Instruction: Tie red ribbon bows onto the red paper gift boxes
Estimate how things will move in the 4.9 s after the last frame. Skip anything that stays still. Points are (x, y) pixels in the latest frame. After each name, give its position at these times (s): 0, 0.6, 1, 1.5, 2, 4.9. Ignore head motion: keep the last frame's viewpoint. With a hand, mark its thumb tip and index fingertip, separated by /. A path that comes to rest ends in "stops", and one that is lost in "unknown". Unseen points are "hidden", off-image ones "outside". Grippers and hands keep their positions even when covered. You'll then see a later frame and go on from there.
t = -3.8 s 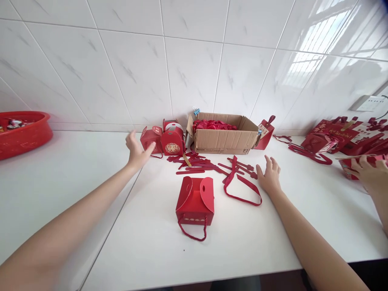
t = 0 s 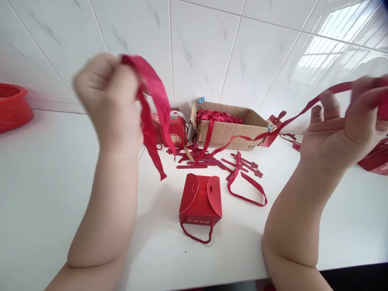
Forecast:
red paper gift box with red cord handle: (200, 200) (200, 200) (200, 202) (196, 184) stops
red satin ribbon: (312, 102) (255, 138) (261, 144) (235, 168) (230, 171) (223, 172)
red satin ribbon: (152, 97) (164, 196) stops
left hand: (136, 78)/(132, 96) (200, 192)/(202, 156) (203, 225)/(211, 185) (202, 190)/(200, 159) (202, 183)/(198, 161) (205, 169)/(204, 168)
right hand: (292, 111)/(281, 106) (254, 116)/(249, 127) (251, 127)/(255, 141) (228, 164)/(236, 173) (224, 170)/(242, 173) (223, 172)/(209, 174)

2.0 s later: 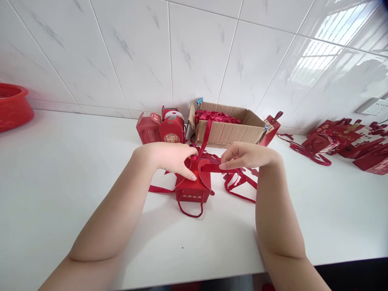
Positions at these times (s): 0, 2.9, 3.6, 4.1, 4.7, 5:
red satin ribbon: (226, 169) (219, 170) (216, 159) (215, 133) (201, 160) (196, 160)
left hand: (198, 180)/(195, 160) (202, 167)/(201, 167) (202, 147)/(201, 151) (194, 158)/(179, 158) (173, 168)/(175, 166) (174, 167)/(177, 166)
right hand: (220, 168)/(237, 171) (219, 170)/(206, 172) (208, 138)/(206, 151) (219, 124)/(218, 137) (191, 150)/(202, 164) (186, 151)/(196, 163)

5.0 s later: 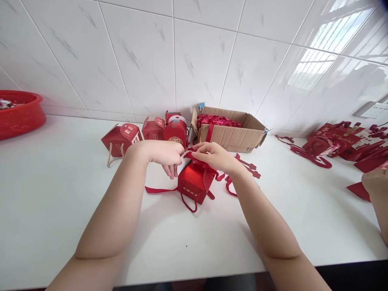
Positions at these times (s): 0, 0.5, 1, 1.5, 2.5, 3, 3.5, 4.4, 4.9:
red paper gift box with red cord handle: (196, 181) (195, 181) (196, 181) (194, 181) (195, 178) (189, 179) (198, 180) (200, 188) (200, 188)
red satin ribbon: (200, 161) (195, 161) (194, 161) (192, 161) (179, 122) (176, 131) (175, 137) (215, 162) (206, 162)
left hand: (180, 168)/(182, 167) (179, 167)/(183, 164) (183, 166)/(185, 164) (185, 161)/(184, 162) (139, 75)/(145, 76) unknown
right hand: (191, 153)/(200, 164) (189, 159)/(205, 167) (188, 158)/(203, 167) (187, 162)/(198, 171) (219, 180)/(221, 175) (213, 171)/(213, 172) (231, 144)/(229, 142) (242, 120)/(242, 127) (242, 103)/(237, 110)

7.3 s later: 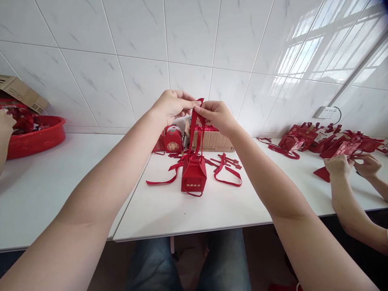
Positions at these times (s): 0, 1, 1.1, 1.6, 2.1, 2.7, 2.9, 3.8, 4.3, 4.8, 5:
red satin ribbon: (195, 133) (196, 133) (196, 134) (200, 131) (195, 153) (194, 158) (195, 159) (194, 161) stops
left hand: (201, 105)/(195, 101) (197, 111)/(199, 121) (201, 110)/(200, 120) (198, 116)/(192, 125) (155, 146)/(150, 150) (186, 162)/(184, 156) (195, 163)/(193, 158) (190, 163)/(192, 161) (192, 165)/(193, 162) (187, 161)/(188, 157) (188, 161)/(185, 161)
right hand: (192, 105)/(200, 116) (207, 119)/(198, 122) (208, 120)/(199, 123) (210, 125)/(206, 125) (236, 145)/(241, 147) (213, 158)/(210, 151) (198, 163)/(194, 160) (198, 164)/(197, 164) (196, 170)/(193, 160) (203, 166)/(200, 163) (204, 165)/(203, 165)

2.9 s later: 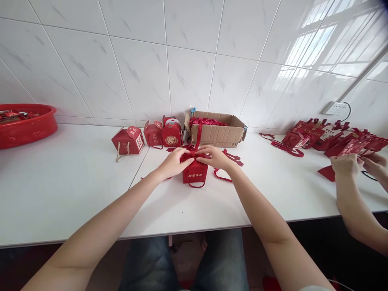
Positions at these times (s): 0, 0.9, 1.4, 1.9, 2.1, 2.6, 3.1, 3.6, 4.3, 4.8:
red satin ribbon: (195, 154) (193, 157) (193, 158) (194, 157) (194, 158) (195, 160) (196, 161) (197, 163) (197, 159) (202, 160)
left hand: (194, 159)/(192, 154) (189, 159)/(191, 156) (190, 161)/(192, 157) (186, 156)/(186, 152) (186, 156)/(183, 156) (186, 157)/(181, 164) (187, 158)/(179, 164) (187, 160)/(179, 165) (187, 161)/(180, 166) (197, 160)/(198, 154)
right hand: (198, 159)/(193, 156) (197, 160)/(196, 160) (195, 167)/(193, 156) (203, 162)/(200, 159) (204, 161)/(203, 162) (207, 159)/(208, 162) (207, 161)/(211, 164) (208, 165)/(212, 168) (211, 160)/(213, 166) (207, 161)/(200, 156)

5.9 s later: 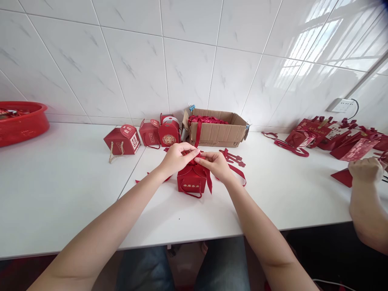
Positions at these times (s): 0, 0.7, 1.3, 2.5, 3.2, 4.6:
red satin ribbon: (198, 162) (190, 161) (195, 154) (190, 160) stops
left hand: (201, 150)/(200, 155) (187, 165)/(184, 164) (197, 149)/(195, 147) (188, 161)/(186, 157) (190, 164)/(187, 155) (188, 162)/(183, 151)
right hand: (195, 159)/(195, 160) (193, 160)/(193, 163) (191, 162)/(199, 171) (193, 162)/(193, 160) (195, 161)/(194, 162) (192, 164)/(191, 165)

